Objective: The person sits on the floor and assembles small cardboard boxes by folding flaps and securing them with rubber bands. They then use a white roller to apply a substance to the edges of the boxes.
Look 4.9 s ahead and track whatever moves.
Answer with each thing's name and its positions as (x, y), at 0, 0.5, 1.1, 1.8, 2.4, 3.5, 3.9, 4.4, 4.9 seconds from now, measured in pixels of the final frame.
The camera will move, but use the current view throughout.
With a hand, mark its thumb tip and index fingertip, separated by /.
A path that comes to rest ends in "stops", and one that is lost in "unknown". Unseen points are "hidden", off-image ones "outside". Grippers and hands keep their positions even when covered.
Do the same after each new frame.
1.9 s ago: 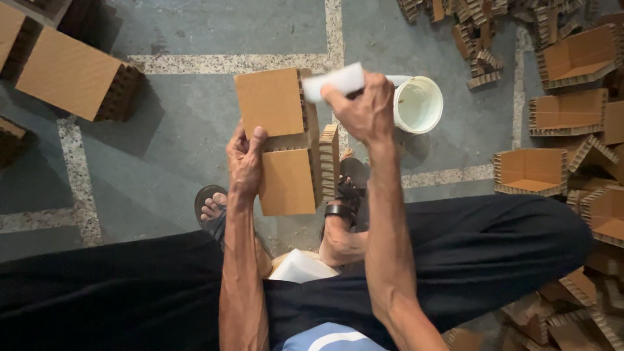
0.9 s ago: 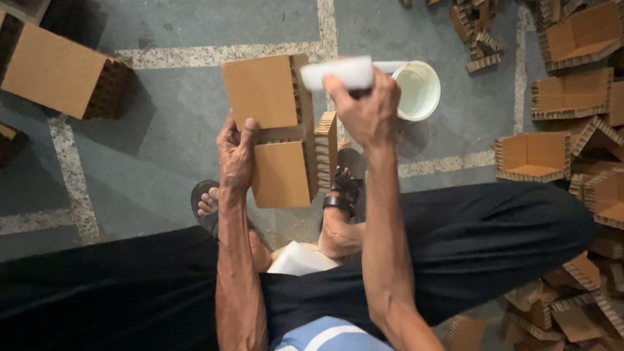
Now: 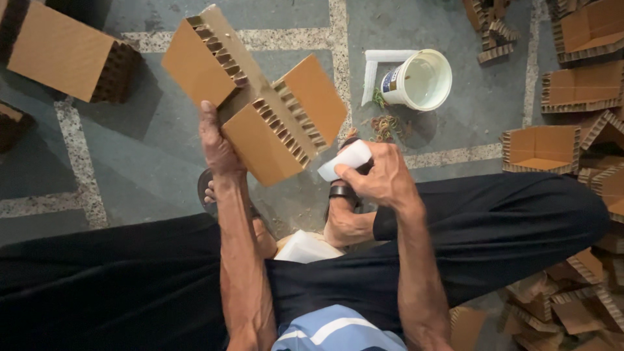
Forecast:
folding honeycomb cardboard corner piece: (253, 98) (242, 104) (243, 75) (247, 76) (240, 75) (179, 19) (205, 41) (215, 104) (281, 92)
white foam roller: (344, 160) (453, 73) (442, 81) (312, 77) (313, 104) (297, 51) (385, 23) (361, 44) (423, 89)
left hand: (205, 107)/(224, 88) (194, 113)/(210, 92) (202, 104)/(209, 82) (250, 107)/(245, 88) (241, 107)/(242, 90) (187, 43)/(192, 31) (200, 91)/(211, 84) (190, 147)/(182, 156) (257, 123)/(247, 131)
right hand: (340, 169)/(342, 158) (443, 70)/(457, 67) (444, 73)/(446, 84) (301, 77)/(310, 61) (307, 112)/(313, 96) (294, 59)/(305, 53) (380, 28)/(389, 19) (356, 47)/(365, 37) (424, 83)/(424, 88)

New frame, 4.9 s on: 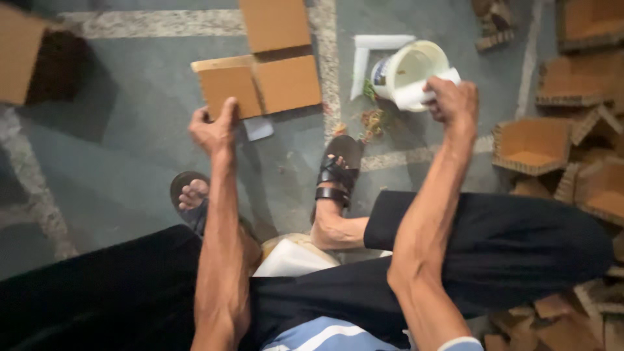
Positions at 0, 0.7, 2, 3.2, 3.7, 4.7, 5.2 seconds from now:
folding honeycomb cardboard corner piece: (263, 63) (273, 74) (280, 82) (275, 87) (264, 44) (264, 44) (249, 47)
white foam roller: (427, 89) (291, 104) (297, 64) (298, 67) (463, 90) (417, 77) (295, 78)
left hand: (230, 98)/(217, 106) (252, 105)/(235, 115) (261, 121)/(245, 131) (253, 117)/(236, 125) (232, 45)/(200, 1) (263, 115)/(242, 82) (258, 117)/(257, 97)
right hand: (430, 82)/(427, 87) (284, 106)/(294, 94) (289, 65)/(297, 58) (296, 69)/(297, 70) (450, 86)/(460, 88) (412, 76)/(411, 82) (288, 79)/(297, 68)

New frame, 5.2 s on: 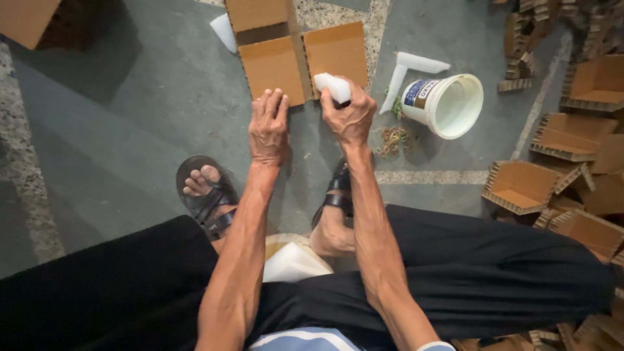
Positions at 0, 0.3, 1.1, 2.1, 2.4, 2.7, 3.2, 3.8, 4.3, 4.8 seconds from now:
folding honeycomb cardboard corner piece: (291, 49) (289, 52) (292, 53) (300, 49) (302, 46) (308, 38) (326, 49) (314, 41) (310, 41) (297, 45)
white foam roller: (332, 87) (323, 52) (344, 90) (344, 103) (416, 119) (412, 119) (410, 123) (416, 116) (428, 120) (428, 120)
left hand: (282, 117)/(284, 96) (284, 119)/(286, 98) (283, 118)/(285, 97) (284, 113)/(286, 93) (282, 115)/(289, 94) (281, 118)/(289, 92) (277, 98)/(271, 81) (267, 100)/(253, 80) stops
right hand: (325, 87)/(336, 77) (320, 55)/(328, 50) (338, 86)/(340, 78) (329, 89)/(341, 84) (407, 112)/(402, 105) (380, 114)/(384, 101) (376, 115)/(394, 110) (387, 114)/(395, 119) (348, 75)/(384, 63) (323, 84)/(339, 65)

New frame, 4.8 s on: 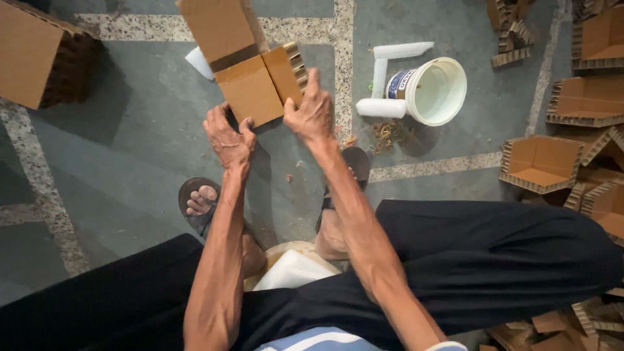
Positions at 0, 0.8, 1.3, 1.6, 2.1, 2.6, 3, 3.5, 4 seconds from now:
folding honeycomb cardboard corner piece: (249, 66) (250, 71) (255, 84) (257, 89) (253, 101) (272, 97) stops
white foam roller: (380, 108) (380, 108) (380, 108) (380, 108) (380, 108) (383, 100) (364, 103) (432, 119) (442, 106)
left hand: (246, 121)/(228, 106) (240, 33)/(243, 10) (249, 75)/(265, 41) (251, 78)/(264, 42) (279, 79)/(270, 49) (292, 82)/(267, 53) (290, 81)/(265, 54) (286, 82)/(262, 56) (284, 81)/(260, 56)
right hand: (293, 95)/(304, 74) (290, 102)/(302, 82) (273, 89)/(293, 81) (283, 95)/(293, 78) (261, 105)/(294, 72) (368, 90)/(388, 105) (350, 100)/(362, 106) (421, 120)/(431, 122) (443, 124)/(459, 132)

